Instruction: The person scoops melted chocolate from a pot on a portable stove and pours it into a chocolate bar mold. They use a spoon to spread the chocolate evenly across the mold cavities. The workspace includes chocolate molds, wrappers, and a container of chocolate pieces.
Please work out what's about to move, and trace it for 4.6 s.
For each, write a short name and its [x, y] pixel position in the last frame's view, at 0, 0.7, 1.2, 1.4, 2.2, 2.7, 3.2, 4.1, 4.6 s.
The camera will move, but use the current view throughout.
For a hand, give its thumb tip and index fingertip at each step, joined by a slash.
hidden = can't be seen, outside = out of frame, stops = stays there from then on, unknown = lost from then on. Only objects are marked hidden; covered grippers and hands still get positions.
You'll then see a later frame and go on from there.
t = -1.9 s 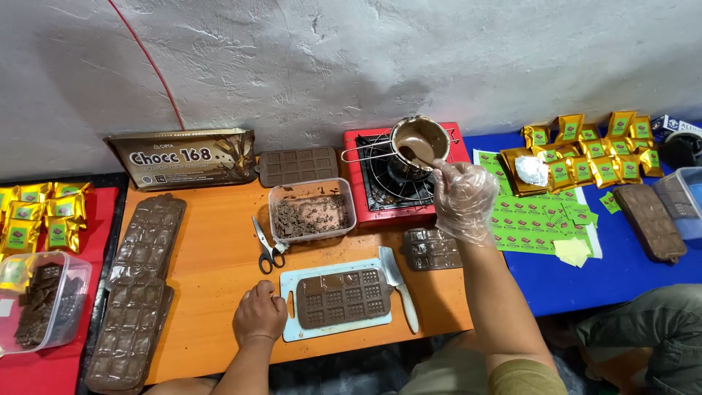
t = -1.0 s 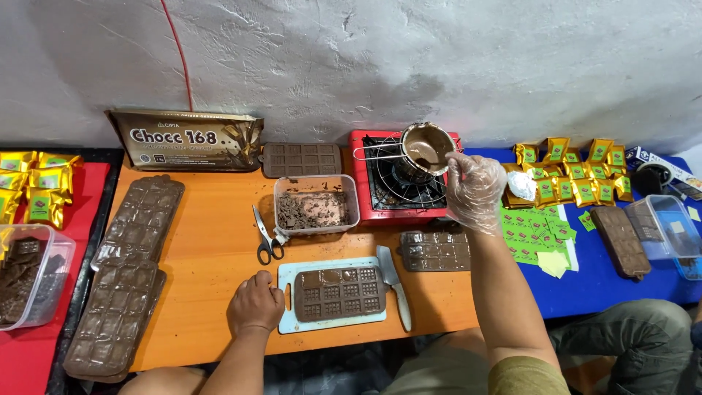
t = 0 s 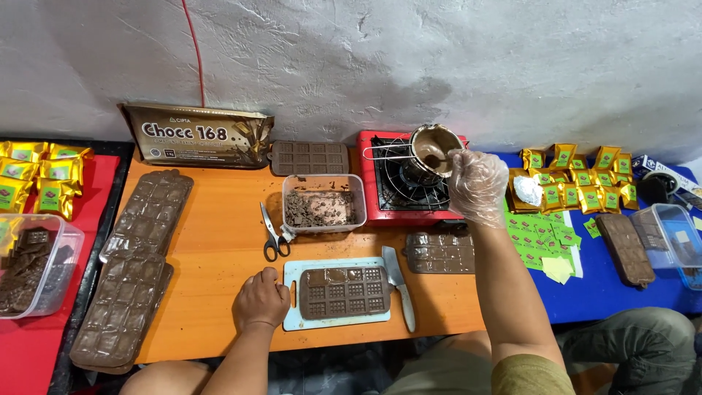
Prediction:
right hand: [461, 151]/[449, 155] [453, 147]/[446, 154] [457, 151]/[450, 156] [453, 152]/[443, 153] [456, 155]/[445, 157] [453, 152]/[443, 152] [452, 153]/[444, 149] [451, 155]/[444, 150] [465, 182]/[457, 170]

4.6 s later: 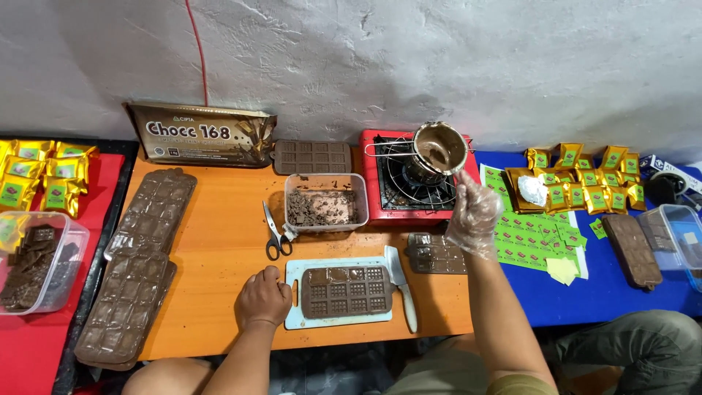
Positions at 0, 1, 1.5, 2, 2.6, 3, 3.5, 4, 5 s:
right hand: [468, 183]/[459, 171] [476, 202]/[472, 227] [473, 203]/[468, 221] [491, 192]/[487, 192] [468, 162]/[473, 183] [457, 175]/[463, 181] [458, 187]/[455, 179] [511, 222]/[506, 209] [462, 231]/[470, 233]

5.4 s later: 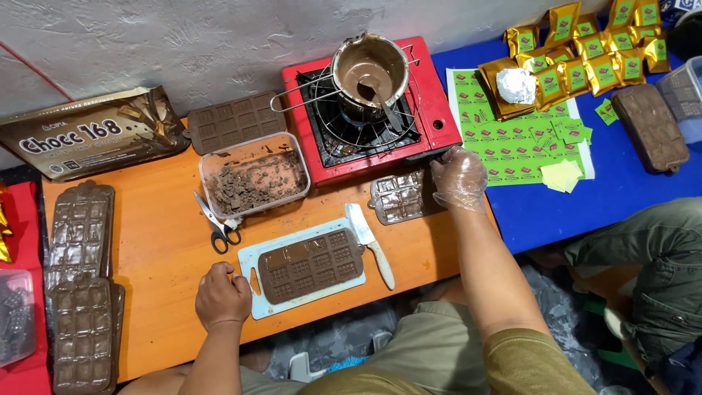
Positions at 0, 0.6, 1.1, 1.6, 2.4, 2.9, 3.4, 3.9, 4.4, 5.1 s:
right hand: [433, 161]/[440, 163] [433, 162]/[441, 162] [435, 162]/[441, 162] [436, 162]/[442, 163] [434, 162]/[440, 162] [436, 162]/[441, 162] [437, 162]/[440, 162] [436, 162]/[440, 162] [428, 158]/[446, 149] [390, 125]/[387, 120]

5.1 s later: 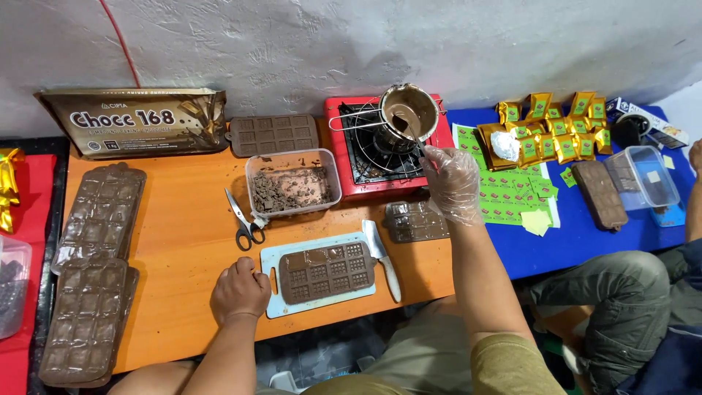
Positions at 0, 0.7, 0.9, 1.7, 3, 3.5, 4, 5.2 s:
metal spoon: [415, 139] [429, 127] [410, 118] [422, 117] [414, 115] [413, 118] [420, 126] [412, 119]
right hand: [426, 155]/[426, 150] [438, 122]/[435, 124] [424, 120]/[417, 120] [430, 106]/[424, 111] [427, 109]/[419, 109] [430, 110]/[421, 112] [435, 109]/[426, 116] [431, 114]/[421, 116]

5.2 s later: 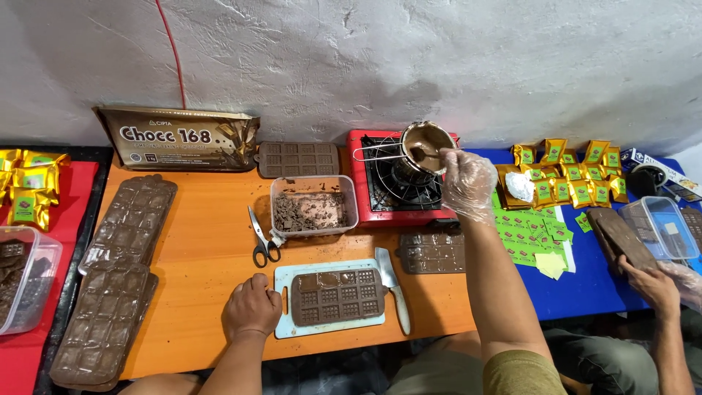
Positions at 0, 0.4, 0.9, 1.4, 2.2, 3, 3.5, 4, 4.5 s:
right hand: [451, 151]/[441, 152] [446, 148]/[438, 148] [447, 147]/[438, 151] [454, 149]/[441, 153] [455, 148]/[442, 148] [461, 140]/[453, 152] [443, 135]/[441, 146] [451, 144]/[444, 155] [454, 143]/[450, 158]

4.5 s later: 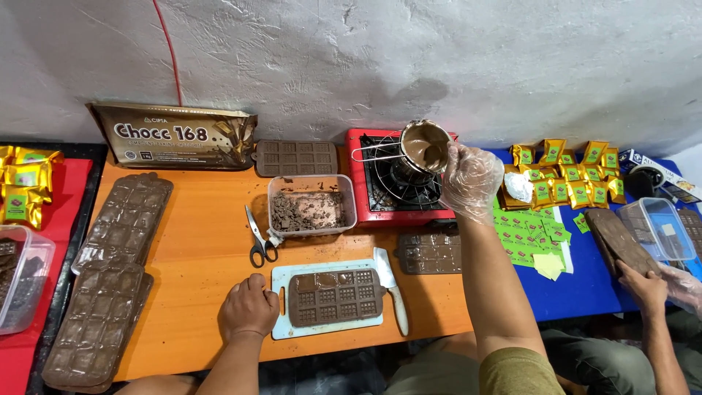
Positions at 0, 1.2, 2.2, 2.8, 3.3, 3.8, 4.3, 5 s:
metal spoon: [442, 157] [435, 157] [449, 226] [377, 283] [357, 284] stops
left hand: [267, 293]/[262, 288] [268, 292]/[263, 288] [268, 298]/[263, 294] [271, 297]/[269, 293] stops
right hand: [454, 143]/[449, 158] [462, 149]/[451, 145] [483, 229]/[483, 239] [394, 276]/[384, 284] [364, 280]/[362, 283] [368, 280]/[365, 280] [369, 282]/[368, 280] [374, 285]/[371, 282]

